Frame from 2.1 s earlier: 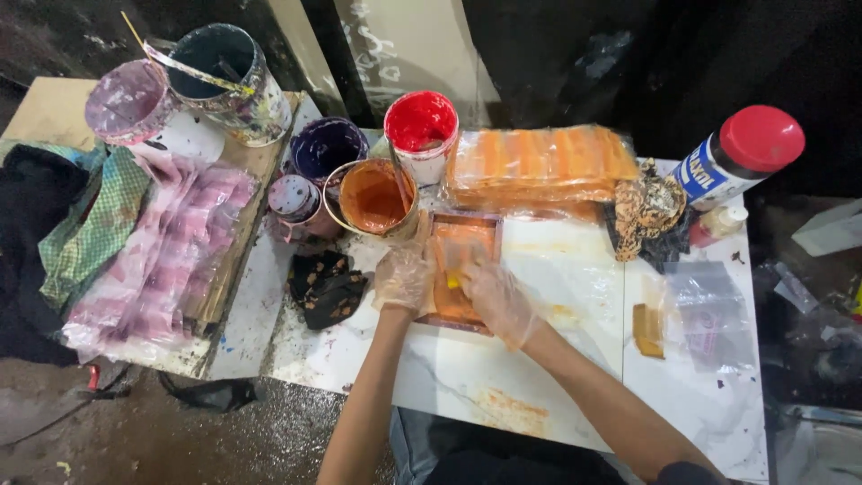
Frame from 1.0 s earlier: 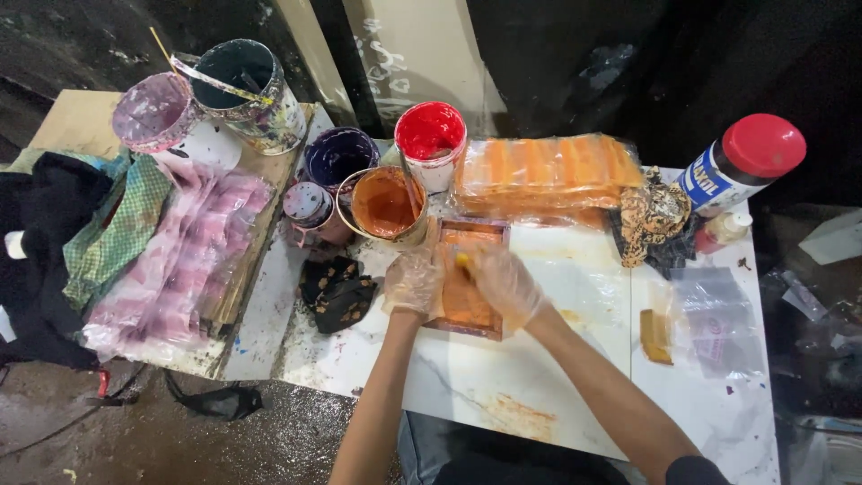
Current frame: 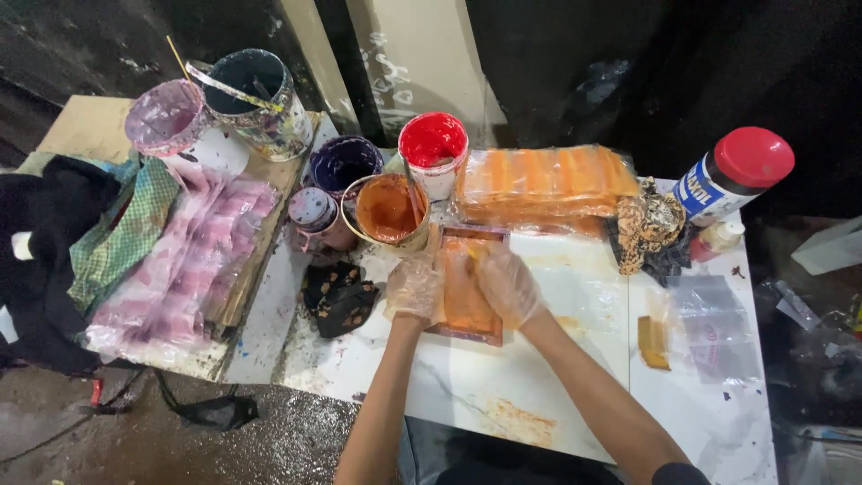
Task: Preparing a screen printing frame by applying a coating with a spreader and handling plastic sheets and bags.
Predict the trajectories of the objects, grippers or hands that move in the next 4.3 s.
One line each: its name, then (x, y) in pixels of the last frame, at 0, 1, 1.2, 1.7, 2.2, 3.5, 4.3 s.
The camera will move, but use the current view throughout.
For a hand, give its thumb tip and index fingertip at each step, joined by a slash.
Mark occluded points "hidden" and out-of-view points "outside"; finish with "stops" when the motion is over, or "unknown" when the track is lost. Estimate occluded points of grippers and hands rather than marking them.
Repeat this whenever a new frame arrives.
small yellow spreader: (471, 265) (469, 316) (470, 299) (459, 290) (452, 246) (451, 277) (467, 300)
left hand: (440, 252)/(435, 228) (437, 267)/(430, 268) (431, 266)/(431, 262) (447, 246)/(432, 260) (447, 249)/(434, 266) (440, 256)/(436, 232) (447, 248)/(437, 247)
right hand: (480, 264)/(478, 266) (482, 317)/(483, 317) (479, 306)/(483, 308) (468, 304)/(468, 309) (465, 250)/(466, 259) (460, 277)/(463, 284) (471, 311)/(474, 304)

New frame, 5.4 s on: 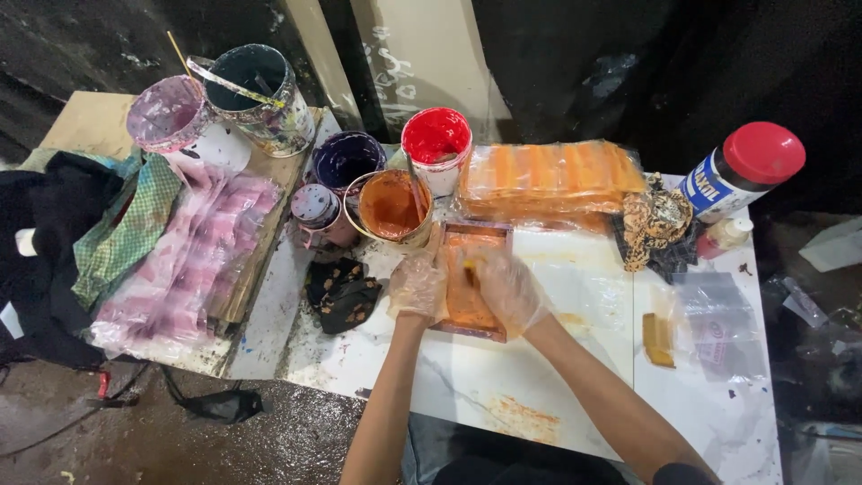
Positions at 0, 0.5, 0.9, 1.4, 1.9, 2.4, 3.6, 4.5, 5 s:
small wooden screen printing frame with orange mesh: (473, 280) (473, 281) (471, 282) (471, 281) (471, 282) (501, 277) stops
small yellow spreader: (470, 265) (477, 263) (513, 230) stops
left hand: (443, 250)/(440, 236) (445, 251)/(441, 233) (442, 254)/(435, 235) (458, 254)/(437, 252) (446, 261)/(437, 252) (470, 254)/(451, 220) (460, 258)/(441, 233) (459, 260)/(447, 238) (457, 260)/(448, 240)
right hand: (479, 269)/(481, 274) (476, 256)/(476, 253) (493, 226)/(492, 216) (531, 265)/(534, 242) (520, 275)/(528, 241) (552, 260)/(555, 228) (533, 321)/(537, 314) (526, 313)/(533, 319) (525, 312)/(535, 312)

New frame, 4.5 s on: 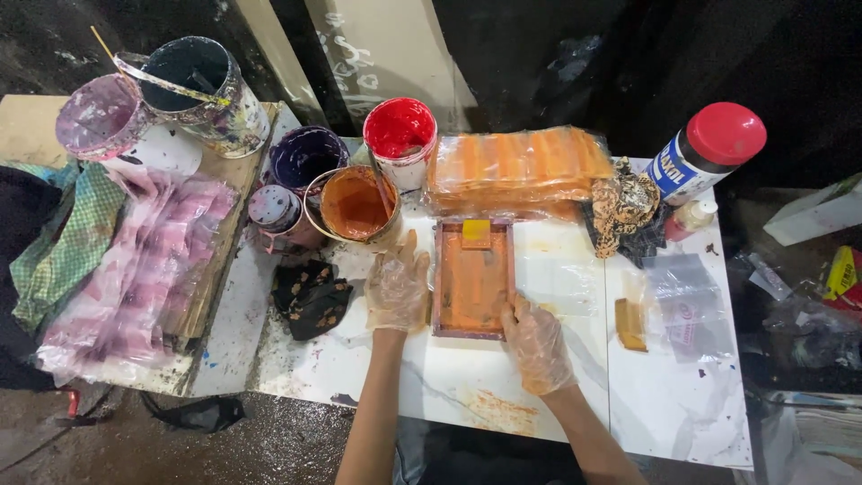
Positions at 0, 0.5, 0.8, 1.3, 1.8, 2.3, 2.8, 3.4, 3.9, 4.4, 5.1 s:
small yellow spreader: (475, 232) (475, 232) (475, 232) (475, 233) (483, 244) (470, 282) (475, 301) (480, 252) (469, 281) (471, 295) (485, 254)
left hand: (430, 256)/(417, 233) (428, 256)/(418, 236) (436, 261)/(428, 252) (444, 267)/(439, 256) stops
right hand: (499, 307)/(507, 312) (498, 307)/(508, 305) (506, 253)/(504, 242) (484, 234)/(484, 229) (484, 260)/(484, 263) (477, 284)/(466, 299) (491, 303)/(494, 318) (482, 262)/(483, 265) (473, 285)/(477, 292) (476, 296)/(481, 309) (485, 262)/(486, 265)

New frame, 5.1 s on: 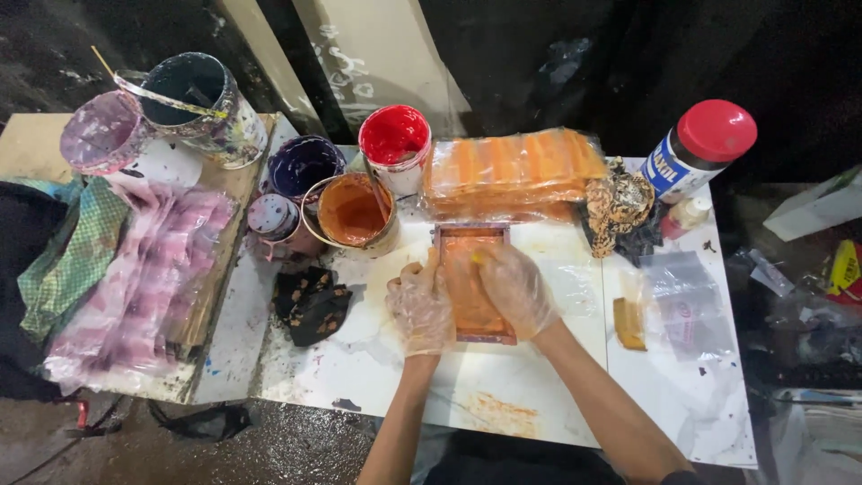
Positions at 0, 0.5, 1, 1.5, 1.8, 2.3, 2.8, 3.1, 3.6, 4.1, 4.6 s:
small yellow spreader: (480, 257) (462, 284) (462, 306) (480, 246) (448, 300) (452, 267) (458, 306) (473, 290) (452, 299) (458, 252) (455, 292)
right hand: (481, 265)/(481, 268) (467, 285)/(469, 287) (481, 305)/(476, 315) (475, 257)/(483, 263) (463, 301)/(461, 306) (460, 267)/(466, 263) (473, 300)/(479, 308) (480, 290)/(483, 295) (469, 305)/(468, 322) (477, 251)/(477, 259) (476, 294)/(469, 296)

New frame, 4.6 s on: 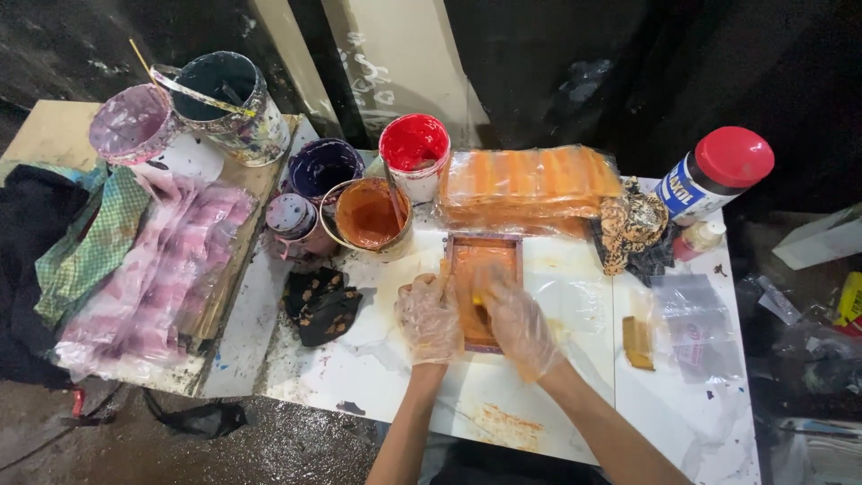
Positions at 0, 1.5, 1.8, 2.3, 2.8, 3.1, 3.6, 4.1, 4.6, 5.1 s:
small wooden screen printing frame with orange mesh: (485, 294) (483, 293) (482, 292) (507, 278) (555, 296) (522, 301) (517, 297) (517, 298) (519, 297) (525, 295)
small yellow spreader: (478, 300) (555, 240) stops
left hand: (452, 278)/(449, 281) (419, 266)/(415, 262) (436, 274)/(419, 254) (435, 272)/(423, 258) (429, 270)/(423, 257) (437, 273)/(420, 258) (438, 273)/(421, 260) (439, 274)/(421, 262) (424, 267)/(418, 266) (502, 292)/(478, 286)
right hand: (486, 304)/(479, 305) (511, 303)/(520, 291) (510, 312)/(518, 305) (531, 309)/(533, 292) (569, 345)/(587, 311) (542, 358)/(553, 323) (548, 321)/(555, 306) (552, 315)/(556, 304) (548, 331)/(560, 305) (528, 239)/(526, 227)

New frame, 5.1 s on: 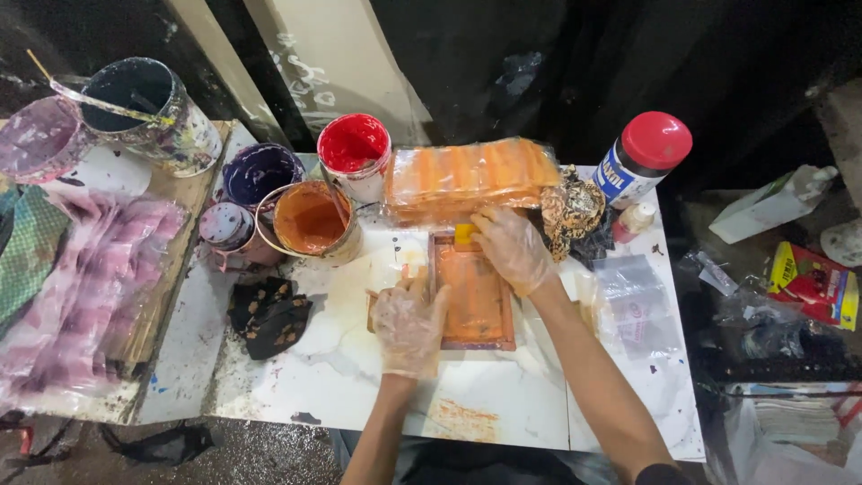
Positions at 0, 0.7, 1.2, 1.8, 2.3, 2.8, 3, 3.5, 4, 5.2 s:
small yellow spreader: (466, 236) (479, 254) (462, 319) (446, 277) (473, 311) (471, 311) (468, 330) (451, 284) (483, 299) (453, 284)
right hand: (474, 234)/(472, 222) (481, 264)/(479, 259) (472, 335)/(467, 342) (461, 274)/(454, 282) (480, 311)/(474, 315) (478, 321)/(473, 313) (475, 336)/(466, 326) (463, 284)/(466, 295) (484, 292)/(485, 297) (470, 278)/(463, 284)

